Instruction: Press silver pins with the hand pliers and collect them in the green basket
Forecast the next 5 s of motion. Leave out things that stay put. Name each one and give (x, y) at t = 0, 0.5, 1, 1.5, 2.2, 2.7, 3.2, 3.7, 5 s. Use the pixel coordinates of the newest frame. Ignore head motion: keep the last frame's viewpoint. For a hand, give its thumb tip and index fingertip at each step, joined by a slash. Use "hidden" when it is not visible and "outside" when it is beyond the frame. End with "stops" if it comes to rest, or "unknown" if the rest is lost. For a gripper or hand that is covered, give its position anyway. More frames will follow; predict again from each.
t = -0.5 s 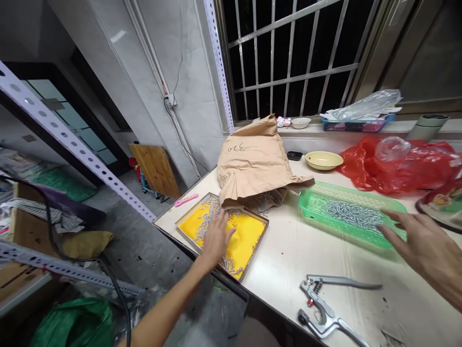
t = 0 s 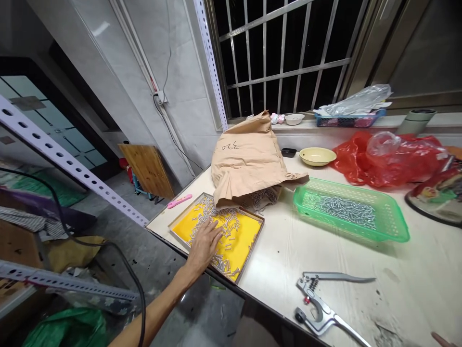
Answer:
silver hand pliers: (326, 305) (326, 305) (326, 305) (341, 300) (342, 292) (337, 289) (342, 294) (360, 300) (328, 288)
silver pin: hidden hidden hidden (307, 290) (316, 300) (316, 300) (317, 301) hidden hidden
left hand: (221, 236)/(224, 230) (232, 247)/(232, 252) (234, 239)/(233, 243) (315, 291)/(303, 293) (320, 303)/(307, 307) (323, 304)/(309, 307) (322, 299)/(307, 301) (346, 305)/(358, 278) outside

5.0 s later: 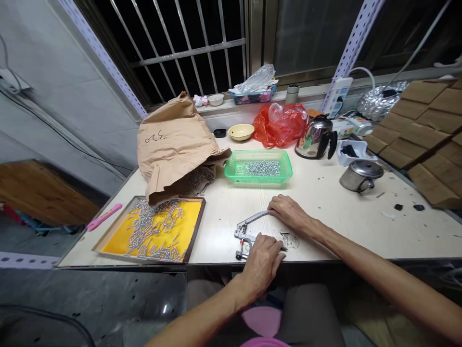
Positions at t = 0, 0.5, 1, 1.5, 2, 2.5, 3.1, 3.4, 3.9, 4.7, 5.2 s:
silver pin: hidden hidden hidden hidden hidden (237, 238) (245, 244) (244, 247) stops
left hand: (283, 256)/(287, 248) (287, 270)/(287, 248) unknown
right hand: (270, 211)/(271, 213) (239, 251)/(242, 258) (246, 193)/(241, 187) (276, 226)/(273, 216) (273, 254)/(267, 243) (274, 241)/(268, 234) (276, 240)/(270, 236) (275, 239)/(271, 238) (276, 238)/(273, 240) (278, 239)/(274, 242) (273, 246)/(264, 209)

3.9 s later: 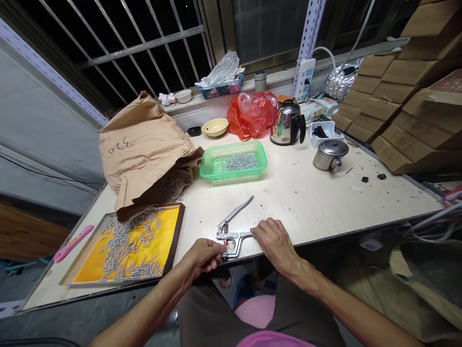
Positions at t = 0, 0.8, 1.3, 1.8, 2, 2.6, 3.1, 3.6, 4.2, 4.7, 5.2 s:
silver hand pliers: (235, 232) (236, 232) (236, 232) (235, 233) (239, 231) (249, 230) (247, 228) (230, 233) (234, 234) (231, 235) (226, 235)
left hand: (231, 246)/(220, 257) (234, 247)/(225, 256) (234, 247)/(225, 255) (225, 242)/(220, 255) (236, 241)/(235, 233) (250, 235)/(250, 229) (249, 235)/(251, 226) (259, 249)/(265, 240) (268, 262)/(269, 251) (270, 268)/(265, 247) (225, 259)/(232, 252)
right hand: (256, 233)/(253, 235) (258, 234)/(255, 237) (253, 242)/(243, 205) (253, 236)/(253, 222) (253, 237)/(253, 225) (255, 233)/(255, 230) (253, 233)/(254, 222) (244, 210)/(245, 213) (221, 252)/(221, 258) (217, 261)/(220, 270) (228, 232)/(224, 235)

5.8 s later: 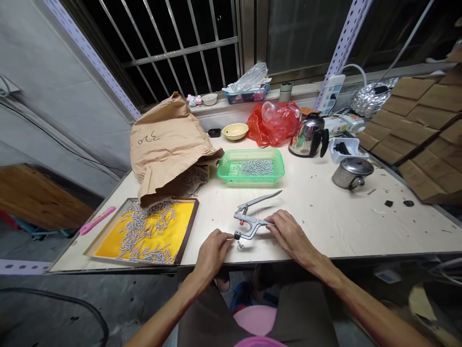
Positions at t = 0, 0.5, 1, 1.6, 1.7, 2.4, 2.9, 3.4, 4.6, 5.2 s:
silver hand pliers: (254, 218) (263, 225) (245, 236) (244, 238) (243, 237) (244, 229) (245, 228) (245, 228) (246, 229) (257, 225)
silver pin: hidden hidden hidden hidden hidden (230, 237) (238, 242) (238, 243) (236, 244) hidden
left hand: (230, 239)/(234, 239) (229, 195)/(231, 194) (160, 211)/(165, 211) (170, 222)/(169, 225) (168, 221)/(170, 224) (233, 236)/(228, 240) (242, 239)/(235, 245) (245, 241)/(232, 250) (240, 240)/(232, 250) (256, 234)/(257, 213)
right hand: (270, 226)/(266, 226) (278, 235)/(274, 236) (258, 243)/(255, 241) (255, 247)/(252, 243) (254, 246)/(252, 243) (260, 231)/(258, 232) (262, 231)/(259, 233) (263, 232)/(260, 232) (258, 236)/(258, 219) (265, 238)/(264, 218)

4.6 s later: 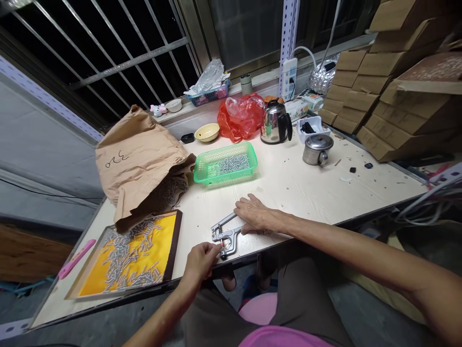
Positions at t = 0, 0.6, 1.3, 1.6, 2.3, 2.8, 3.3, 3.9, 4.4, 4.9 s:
silver hand pliers: (230, 230) (241, 223) (243, 221) (231, 231) (231, 233) (223, 246) (223, 246) (224, 237) (228, 235) (228, 233)
left hand: (224, 243)/(219, 254) (241, 233)/(238, 212) (244, 225)/(241, 221) (251, 242)/(254, 229) (255, 251)/(263, 241) (192, 255)/(199, 247) (146, 266)/(149, 268) (149, 259)/(152, 261) (211, 243)/(210, 251) (220, 243)/(214, 253)
right hand: (242, 234)/(241, 217) (249, 234)/(246, 214) (246, 224)/(247, 219) (246, 214)/(248, 213) (212, 254)/(217, 255) (195, 186)/(193, 183) (230, 228)/(226, 220) (240, 244)/(235, 241) (240, 239)/(236, 235) (240, 238)/(237, 234)

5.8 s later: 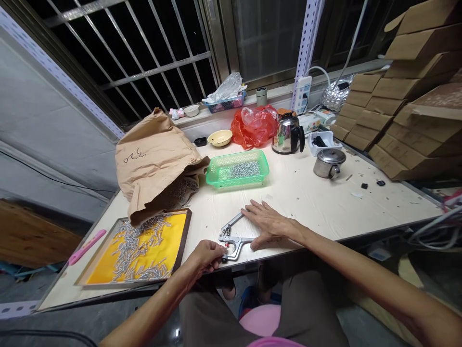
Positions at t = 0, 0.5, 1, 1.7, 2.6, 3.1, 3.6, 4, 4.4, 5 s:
silver hand pliers: (237, 236) (237, 238) (249, 237) (240, 231) (227, 240) (233, 236) (224, 240) (226, 238) (231, 238) (224, 244)
left hand: (233, 247)/(221, 257) (229, 246)/(222, 258) (247, 243)/(250, 221) (243, 231)/(241, 228) (254, 250)/(256, 245) (253, 255)/(257, 240) (250, 252)/(258, 234) (247, 259)/(256, 246) (249, 253)/(256, 243) (153, 249)/(158, 253)
right hand: (251, 250)/(242, 211) (250, 245)/(247, 225) (254, 246)/(250, 225) (246, 229)/(249, 227) (241, 211)/(242, 212) unknown

